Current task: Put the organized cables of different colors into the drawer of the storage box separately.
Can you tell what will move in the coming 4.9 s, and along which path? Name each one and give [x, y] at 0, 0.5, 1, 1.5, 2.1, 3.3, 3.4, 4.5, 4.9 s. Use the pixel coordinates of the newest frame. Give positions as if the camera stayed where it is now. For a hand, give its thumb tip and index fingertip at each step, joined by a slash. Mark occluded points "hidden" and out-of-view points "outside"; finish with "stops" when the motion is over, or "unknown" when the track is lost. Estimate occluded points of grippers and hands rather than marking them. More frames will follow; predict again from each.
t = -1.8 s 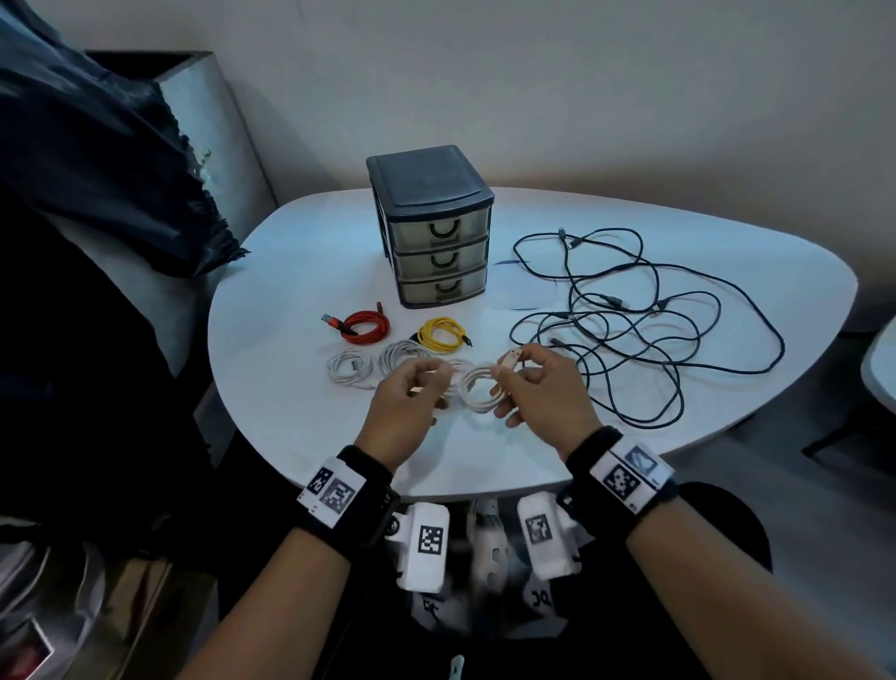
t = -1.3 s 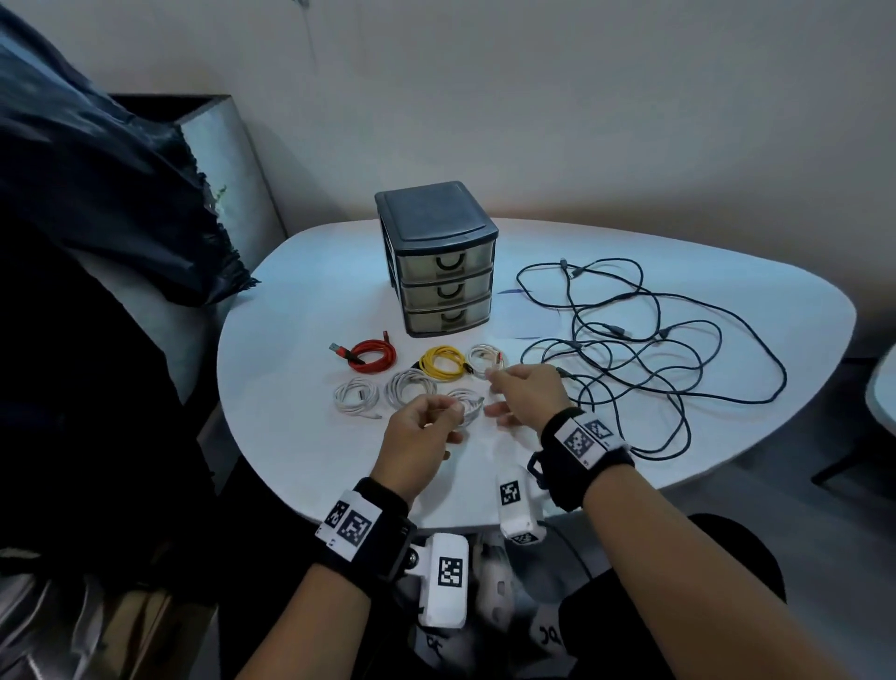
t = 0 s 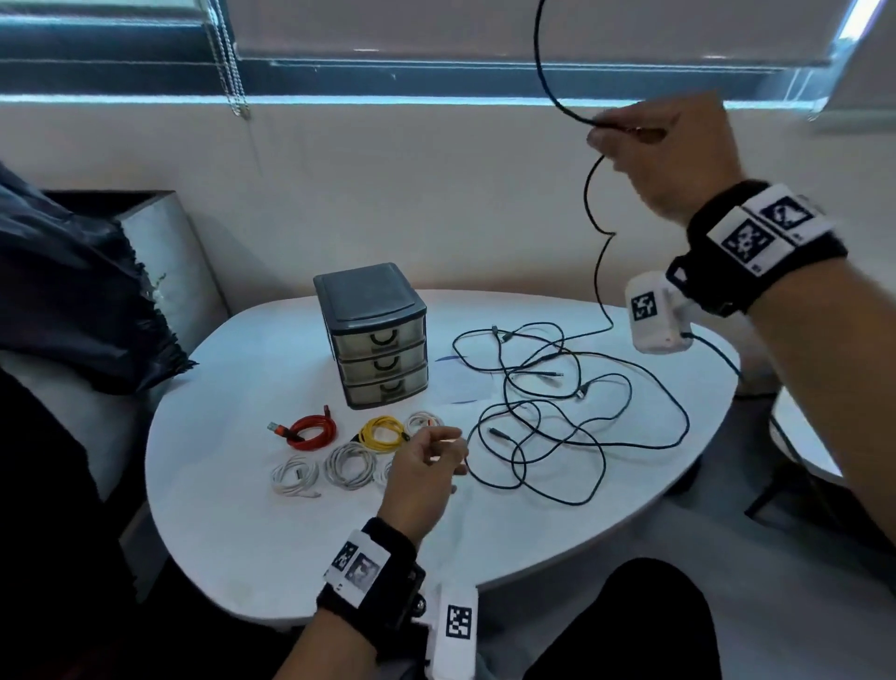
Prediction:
black USB cable: [599, 210] [456, 350] [425, 508] [441, 511] [409, 543] [444, 522] [427, 513] [351, 517] [415, 516]
left hand: [459, 434]/[458, 427] [418, 355]/[435, 394] [418, 462]/[429, 522] [420, 490]/[421, 541] [373, 470]/[396, 478] [432, 507]/[468, 543] [412, 487]/[450, 512] [332, 475]/[366, 465] [411, 495]/[446, 510]
right hand: [587, 133]/[586, 127] [474, 334]/[479, 355] [435, 500]/[413, 491] [457, 507]/[442, 490] [428, 561]/[419, 577] [469, 482]/[457, 483] [457, 505]/[445, 511] [396, 584]/[390, 597] [447, 468]/[437, 472]

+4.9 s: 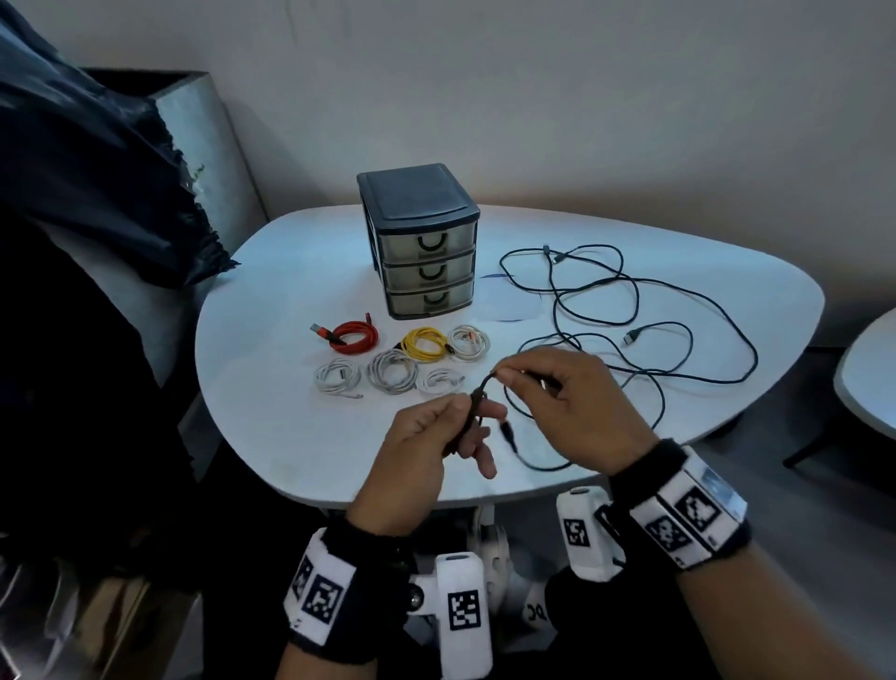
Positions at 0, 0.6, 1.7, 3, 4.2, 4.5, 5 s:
black USB cable: [473, 411] [453, 405] [466, 410] [494, 377] [492, 391] [468, 412] [439, 417]
left hand: [464, 394]/[499, 413] [452, 395]/[466, 431] [427, 365]/[452, 410] [457, 326]/[480, 385] [458, 361]/[464, 392] [434, 385]/[444, 425] [426, 402]/[424, 437]
right hand: [502, 372]/[490, 377] [475, 446]/[463, 458] [499, 395]/[489, 400] [521, 368]/[514, 370] [490, 404]/[486, 412] [474, 427]/[471, 388] [460, 419]/[474, 420]

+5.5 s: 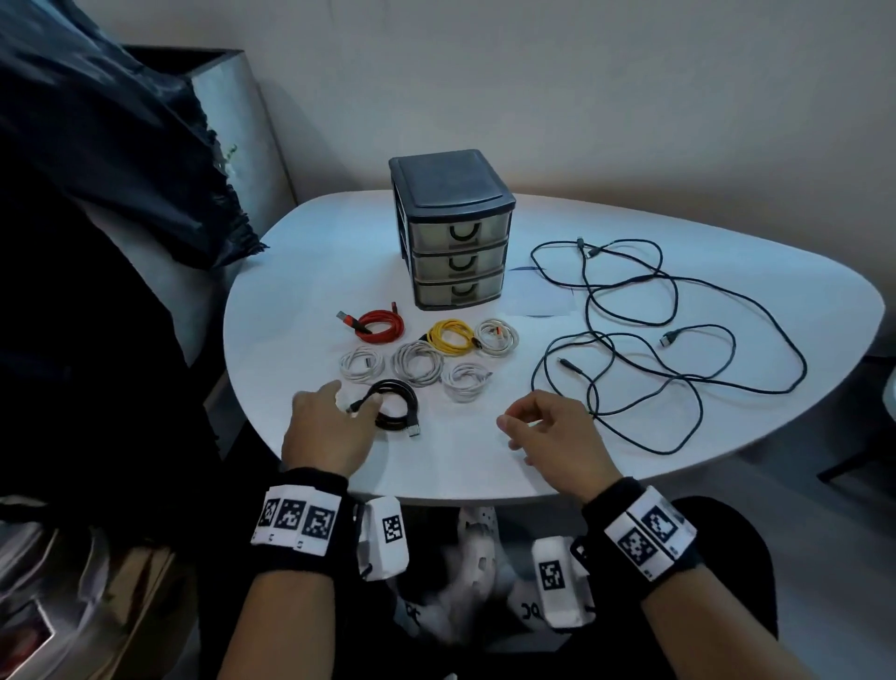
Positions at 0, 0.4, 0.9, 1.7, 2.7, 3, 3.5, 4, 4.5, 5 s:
black USB cable: [392, 405] [423, 411] stops
black USB cable: [633, 379] [633, 379] [657, 356] [609, 391] [610, 359] [613, 339] [576, 399] [540, 417] [598, 414] [488, 353]
left hand: [378, 390]/[342, 383] [499, 369]/[493, 364] [569, 356]/[556, 327] [568, 426]/[566, 421] [578, 343]/[583, 321] [552, 319]/[552, 374] [528, 362]/[545, 396] [504, 338]/[536, 336] [567, 395]/[603, 430] [442, 303]/[481, 302]
right hand: [503, 416]/[510, 423] [627, 407]/[615, 394] [651, 313]/[650, 330] [611, 406]/[616, 418] [591, 357]/[574, 377] [626, 338]/[608, 333] [585, 389]/[571, 402] [539, 441]/[521, 450] [601, 349]/[607, 363] [512, 448]/[495, 469]

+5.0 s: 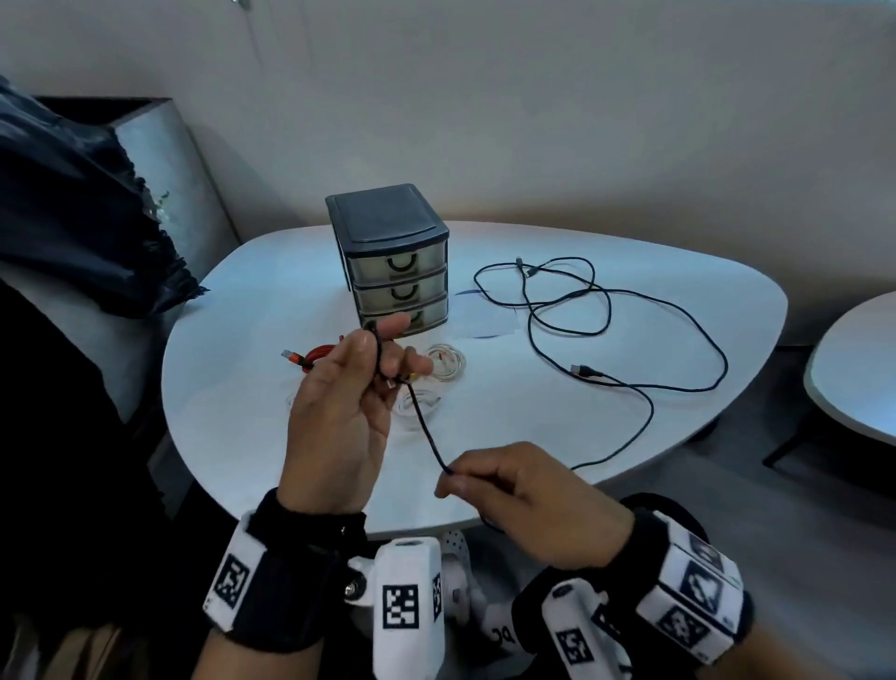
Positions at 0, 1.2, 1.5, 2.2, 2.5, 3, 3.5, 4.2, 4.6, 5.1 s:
black USB cable: [406, 386] [496, 441] [483, 421] [523, 455] [402, 384] [474, 435] [437, 422] [384, 381] [500, 428] [454, 472]
left hand: [369, 339]/[409, 334] [487, 425]/[514, 459] [462, 398]/[517, 404] [501, 438]/[547, 471] [390, 356]/[440, 355] [451, 418]/[515, 425] [442, 414]/[461, 453] [394, 372]/[414, 366] [472, 392]/[513, 442] [437, 425]/[467, 465]
right hand: [451, 473]/[438, 495] [530, 432]/[520, 457] [526, 423]/[512, 435] [538, 401]/[538, 421] [458, 499]/[459, 527] [510, 394]/[499, 412] [491, 454]/[484, 483] [437, 525]/[434, 550] [502, 388]/[498, 423] [483, 451]/[467, 464]

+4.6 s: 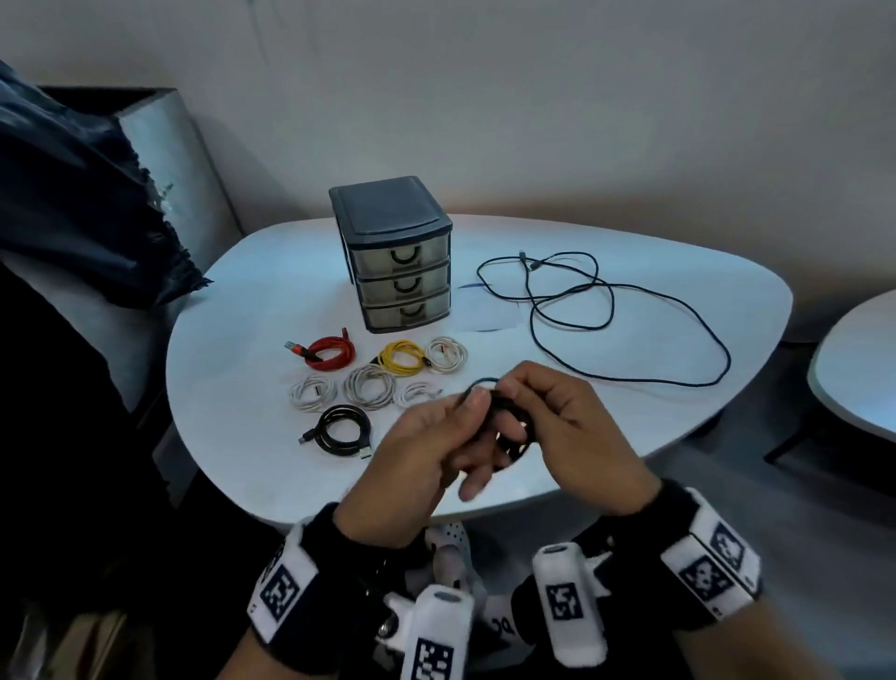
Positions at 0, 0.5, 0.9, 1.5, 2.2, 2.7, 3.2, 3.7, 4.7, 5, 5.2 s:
black USB cable: [501, 418] [456, 462] [460, 472] [451, 462] [432, 433] [431, 435] [458, 478] [487, 484] [483, 481] [489, 454] [490, 458]
left hand: [474, 382]/[514, 432] [439, 415]/[468, 455] [444, 413]/[471, 451] [431, 419]/[451, 458] [415, 405]/[442, 410] [402, 405]/[435, 427] [438, 429]/[460, 426] [515, 477]/[515, 451] [473, 437]/[492, 440] [468, 416]/[469, 432] [476, 418]/[476, 432]
right hand: [504, 379]/[499, 413] [485, 442]/[468, 455] [492, 440]/[482, 434] [474, 452]/[475, 455] [433, 457]/[442, 480] [466, 449]/[475, 464] [476, 458]/[491, 475] [517, 435]/[523, 452] [507, 446]/[507, 459] [502, 434]/[500, 428] [489, 444]/[478, 428]

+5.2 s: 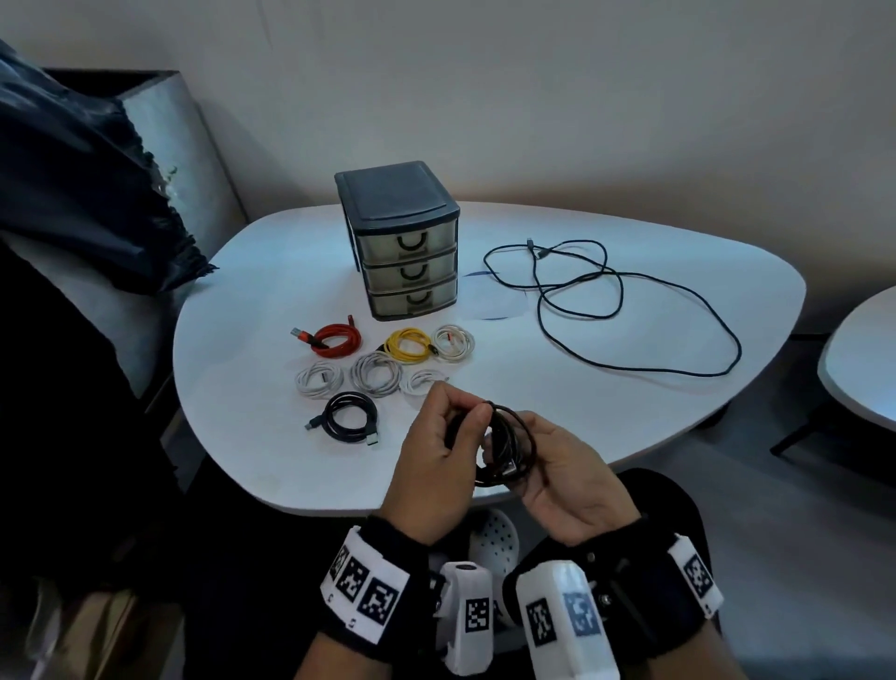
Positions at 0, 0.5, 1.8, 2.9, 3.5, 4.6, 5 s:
black USB cable: [497, 446] [491, 452] [475, 449] [490, 458] [446, 421] [415, 412] [405, 409]
long black cable: [612, 275] [612, 275] [612, 275] [612, 275] [612, 275] [619, 287] [580, 292]
left hand: [483, 406]/[483, 419] [481, 415]/[485, 413] [464, 419]/[473, 407] [474, 435]/[487, 415] [428, 396]/[445, 379] [463, 369]/[475, 363] [485, 343]/[498, 338]
right hand: [496, 432]/[484, 416] [492, 426]/[493, 421] [487, 441]/[494, 431] [507, 448]/[501, 430] [473, 409]/[476, 411] [598, 386]/[597, 391] [557, 270]/[564, 266]

